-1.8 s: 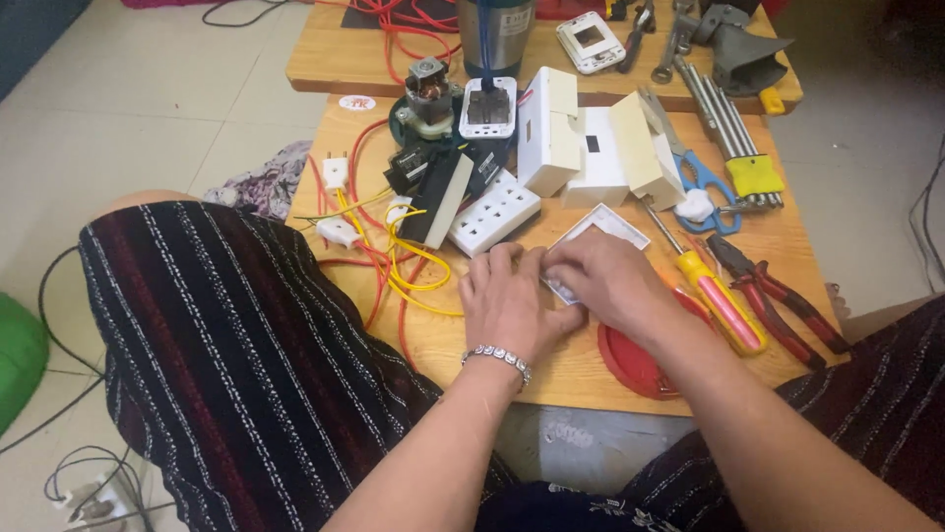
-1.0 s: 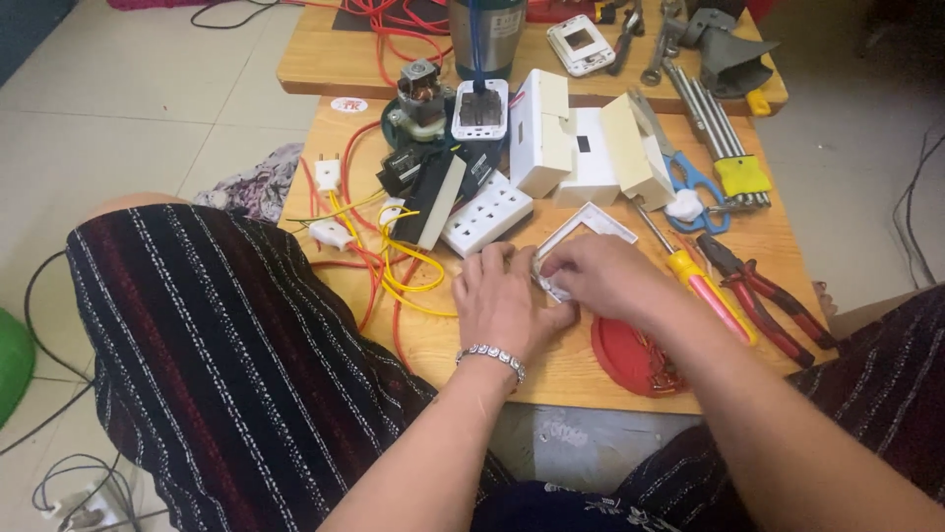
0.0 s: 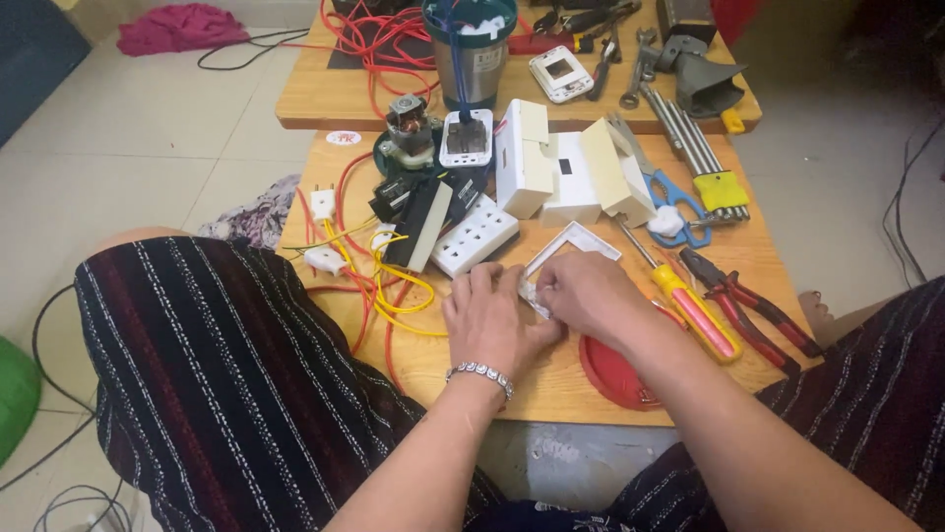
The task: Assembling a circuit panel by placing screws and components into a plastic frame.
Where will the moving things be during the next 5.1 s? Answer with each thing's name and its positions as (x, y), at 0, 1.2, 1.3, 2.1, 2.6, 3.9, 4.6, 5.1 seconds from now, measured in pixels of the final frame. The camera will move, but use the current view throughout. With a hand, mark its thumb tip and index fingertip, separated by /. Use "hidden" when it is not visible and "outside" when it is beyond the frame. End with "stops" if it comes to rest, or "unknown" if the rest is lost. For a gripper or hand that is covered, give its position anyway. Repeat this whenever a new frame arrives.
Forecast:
small crumpled white wipe: (532, 290) (530, 291) (531, 298) (536, 295) (529, 286) (528, 283) (546, 284) (546, 272)
left hand: (556, 323)/(523, 269) (559, 328)/(523, 272) (558, 325)/(522, 273) (558, 323)/(523, 269) (551, 323)/(522, 270) (554, 324)/(521, 269) (569, 330)/(519, 297) (574, 322)/(535, 268)
right hand: (550, 295)/(546, 297) (544, 293)/(536, 296) (554, 300)/(545, 303) (555, 296)/(551, 296) (541, 288)/(538, 288) (542, 288)/(540, 289) (553, 275)/(549, 268) (547, 274)/(545, 263)

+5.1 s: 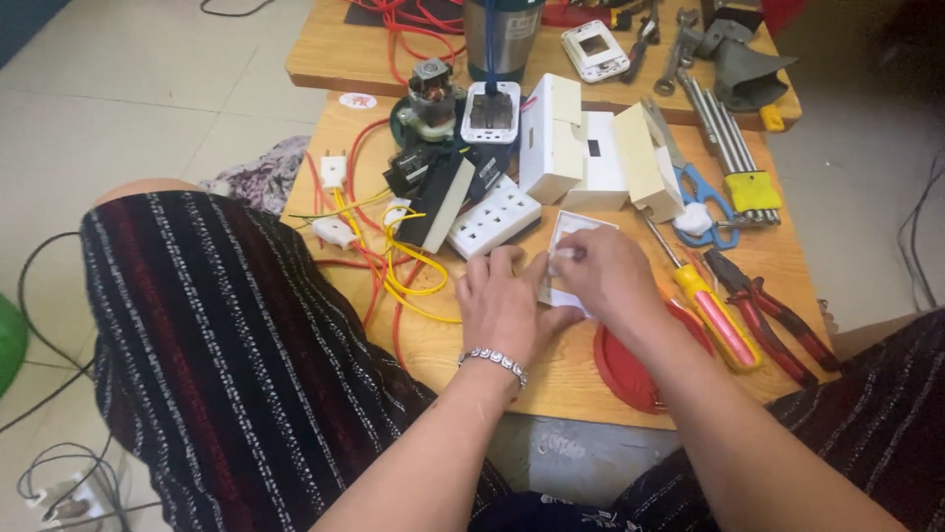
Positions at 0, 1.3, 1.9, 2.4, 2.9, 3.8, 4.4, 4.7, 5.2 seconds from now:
white rectangular plastic frame: (580, 266) (574, 260) (574, 256) (577, 254) (576, 268) (604, 243) (592, 279) (595, 281) (600, 273)
red round dish of screws: (653, 358) (653, 358) (653, 358) (653, 358) (653, 358) (648, 361) (501, 340) (518, 363) (518, 363)
small crumpled white wipe: (560, 259) (552, 263) (550, 256) (572, 254) (595, 252) (630, 221) (598, 252) (594, 254) (574, 252)
left hand: (587, 313)/(549, 254) (574, 306)/(546, 257) (569, 303)/(543, 254) (579, 302)/(542, 253) (582, 306)/(541, 259) (598, 338)/(599, 311) (469, 288)/(492, 275) (556, 299)/(545, 255) (566, 302)/(552, 234)
right hand: (560, 261)/(558, 250) (560, 265)/(551, 262) (556, 258)/(548, 254) (576, 255)/(575, 247) (597, 256)/(591, 247) (633, 228)/(631, 203) (597, 260)/(584, 238) (599, 266)/(584, 238) (581, 258)/(576, 236)

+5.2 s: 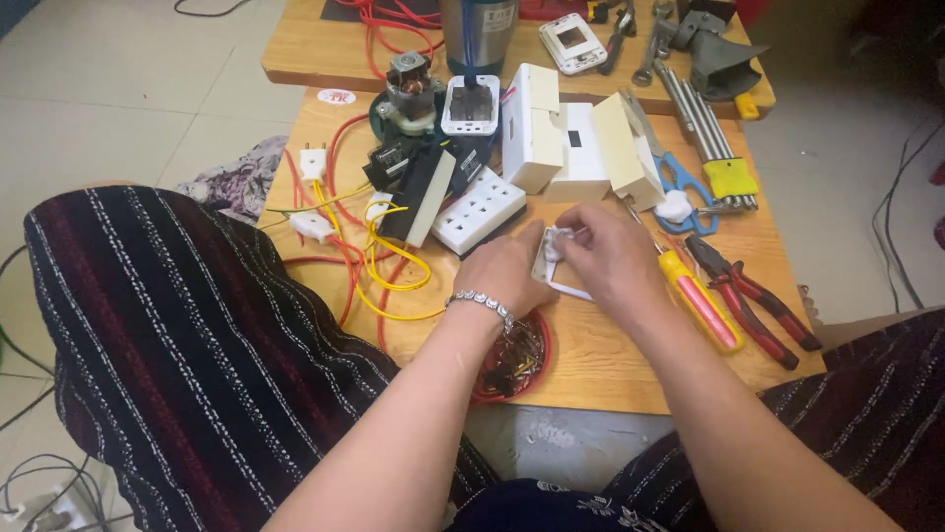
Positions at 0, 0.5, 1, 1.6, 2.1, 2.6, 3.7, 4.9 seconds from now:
small crumpled white wipe: (557, 244) (553, 253) (555, 268) (555, 247) (568, 265) (553, 255) (554, 273) hidden
left hand: (549, 293)/(535, 226) (563, 293)/(539, 235) (562, 293)/(540, 236) (567, 293)/(540, 240) (574, 297)/(539, 237) (573, 293)/(540, 239) (564, 288)/(536, 238) (572, 296)/(534, 241)
right hand: (564, 250)/(559, 227) (556, 260)/(555, 252) (561, 273)/(556, 266) (560, 250)/(557, 248) (566, 264)/(568, 256) (561, 263)/(554, 253) (570, 270)/(562, 275) (568, 249)/(566, 247)

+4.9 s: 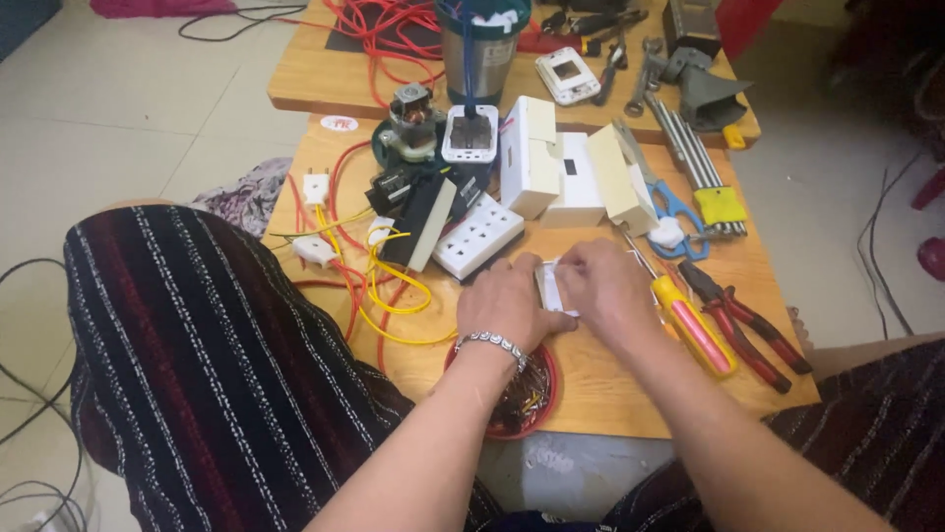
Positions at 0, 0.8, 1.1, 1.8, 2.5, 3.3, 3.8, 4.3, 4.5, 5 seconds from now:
white rectangular plastic frame: (594, 285) (590, 282) (592, 282) (589, 288) (575, 284) (565, 289) (568, 296) (558, 288) stops
red round dish of screws: (505, 384) (505, 384) (505, 384) (505, 384) (505, 384) (504, 382) (500, 368) (396, 345) (371, 344) (394, 373)
small crumpled white wipe: hidden hidden hidden hidden hidden (601, 275) (599, 277) (521, 347) (485, 380) (405, 285)
yellow cord with white plug: (372, 278) (372, 278) (372, 278) (372, 278) (372, 278) (372, 278) (372, 278) (372, 278) (372, 278) (339, 256)
left hand: (570, 321)/(532, 267) (568, 321)/(531, 266) (572, 321)/(532, 267) (566, 324)/(530, 268) (541, 288)/(533, 266) (536, 340)/(515, 317) (500, 319)/(501, 307) (379, 304)/(379, 297) (355, 310)/(353, 295) (370, 338)/(373, 321)
right hand: (566, 274)/(564, 273) (576, 268)/(574, 270) (560, 272)/(558, 272) (575, 270)/(572, 275) (617, 275)/(621, 272) (593, 284)/(598, 266) (591, 288)/(596, 267) (556, 297)/(538, 271) (460, 369)/(467, 378) (375, 274)/(382, 284)

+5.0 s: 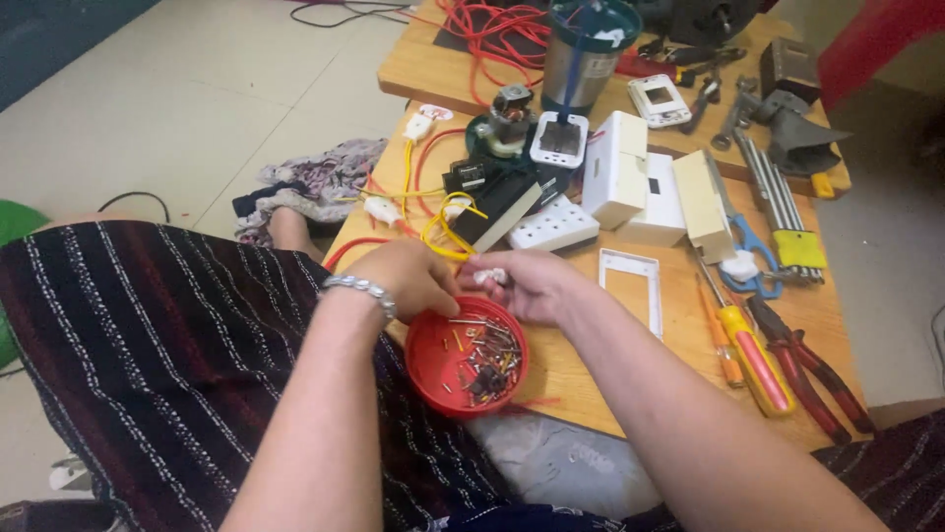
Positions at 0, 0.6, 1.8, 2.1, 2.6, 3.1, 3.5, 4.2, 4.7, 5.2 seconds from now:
white rectangular plastic frame: (631, 294) (631, 294) (667, 354) stops
red round dish of screws: (467, 355) (487, 309) (499, 333) stops
small crumpled white wipe: (490, 276) (604, 288) (672, 304) (648, 314) (637, 322) (626, 343) (643, 327) (640, 324) (652, 326) (663, 328)
left hand: (453, 317)/(454, 303) (451, 284)/(448, 277) (622, 343)/(610, 308) (625, 364)/(632, 303) (635, 380)/(633, 304) stops
right hand: (467, 260)/(467, 271) (575, 265)/(575, 261) (673, 320)/(664, 293) (643, 321)/(642, 312) (636, 329)/(635, 321) (634, 345)/(626, 333) (654, 322)/(652, 310) (642, 327)/(632, 322) (651, 327)/(643, 324) (657, 330)/(658, 328)

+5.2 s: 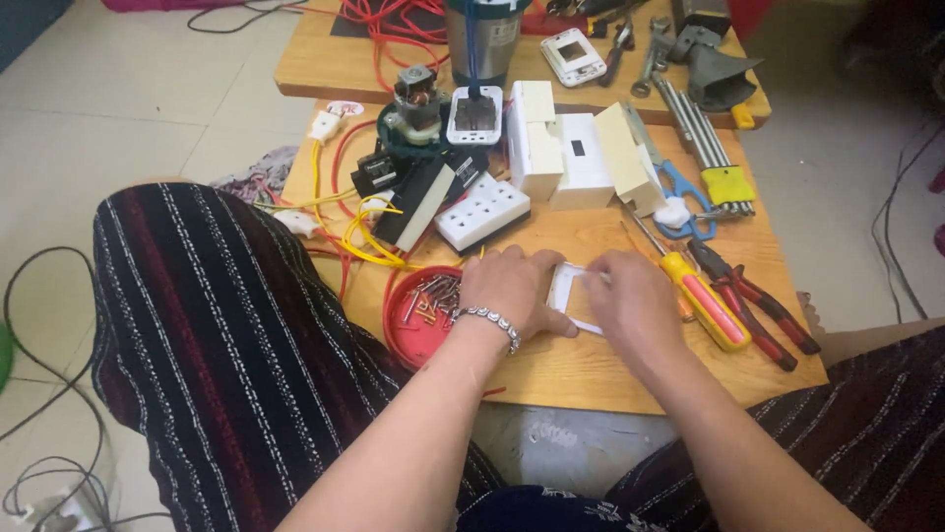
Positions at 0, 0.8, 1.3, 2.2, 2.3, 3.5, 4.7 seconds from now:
small crumpled white wipe: (595, 276) (569, 263) (561, 267) (576, 271) (576, 265) hidden hidden
right hand: (589, 280)/(591, 277) (568, 273)/(569, 263) (573, 268)/(565, 269) (576, 269)/(583, 262) (577, 267)/(585, 259) (570, 278)/(566, 266) (563, 276)/(568, 272)

